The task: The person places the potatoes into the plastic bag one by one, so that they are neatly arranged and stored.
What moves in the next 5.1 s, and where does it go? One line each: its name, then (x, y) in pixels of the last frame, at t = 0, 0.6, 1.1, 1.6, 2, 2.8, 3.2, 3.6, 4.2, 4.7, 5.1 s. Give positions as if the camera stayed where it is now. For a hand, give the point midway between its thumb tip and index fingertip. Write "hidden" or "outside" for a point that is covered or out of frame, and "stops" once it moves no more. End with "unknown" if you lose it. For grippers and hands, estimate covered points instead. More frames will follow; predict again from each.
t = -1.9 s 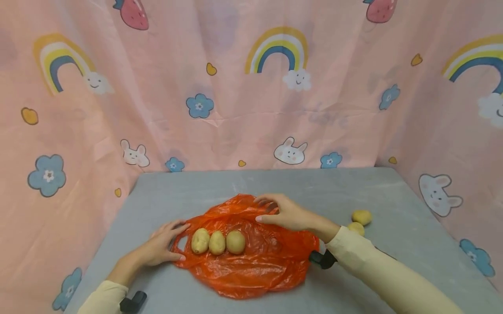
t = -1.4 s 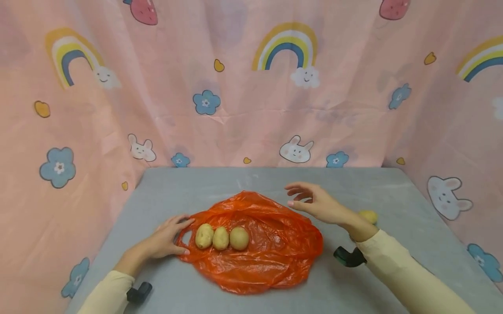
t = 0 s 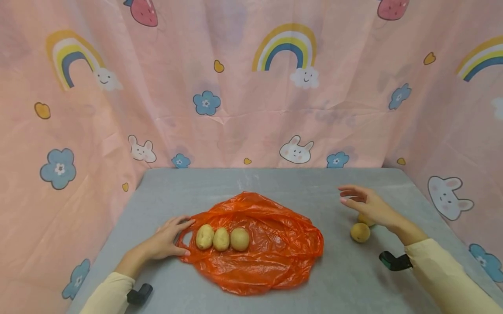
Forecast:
small yellow potato: (366, 219) (366, 219) (366, 219) (366, 219) (366, 219) (367, 216) (367, 214) (363, 206) (348, 203) (333, 207) (321, 210)
right hand: (345, 193) (359, 194) (367, 197) (373, 205) (377, 215) (369, 210) (369, 208) (364, 203) (348, 201) (333, 203) (323, 206)

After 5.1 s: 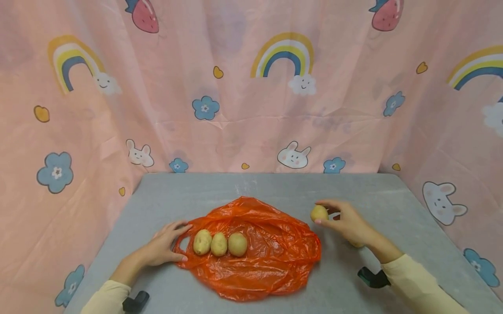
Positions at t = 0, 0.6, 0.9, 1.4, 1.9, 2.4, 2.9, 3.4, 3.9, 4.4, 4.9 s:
small yellow potato: (319, 214) (303, 221) (295, 225) (283, 231) (270, 237) (260, 240) (256, 243) stops
right hand: (320, 211) (304, 219) (297, 222) (284, 229) (272, 235) (263, 239) (259, 242) (257, 243) (259, 244) (257, 243) (259, 237)

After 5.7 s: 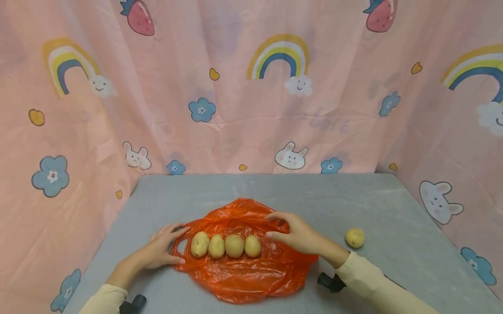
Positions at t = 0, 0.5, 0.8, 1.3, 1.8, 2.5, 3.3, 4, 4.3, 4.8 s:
small yellow potato: (354, 238) (354, 238) (354, 238) (354, 238) (354, 238) (354, 238) (354, 236) (346, 228) (332, 224) (307, 224)
right hand: (272, 225) (287, 220) (299, 218) (314, 216) (330, 215) (353, 223) (356, 234) (347, 224) (333, 221) (310, 221)

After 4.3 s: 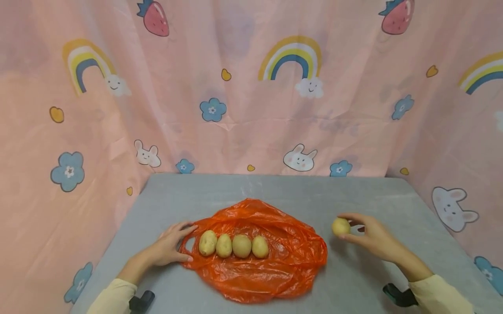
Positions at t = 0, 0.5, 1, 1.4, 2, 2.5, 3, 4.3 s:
small yellow potato: (341, 228) (316, 226) (294, 234) (284, 242) (278, 247) stops
right hand: (342, 224) (318, 224) (298, 231) (287, 240) (282, 245) stops

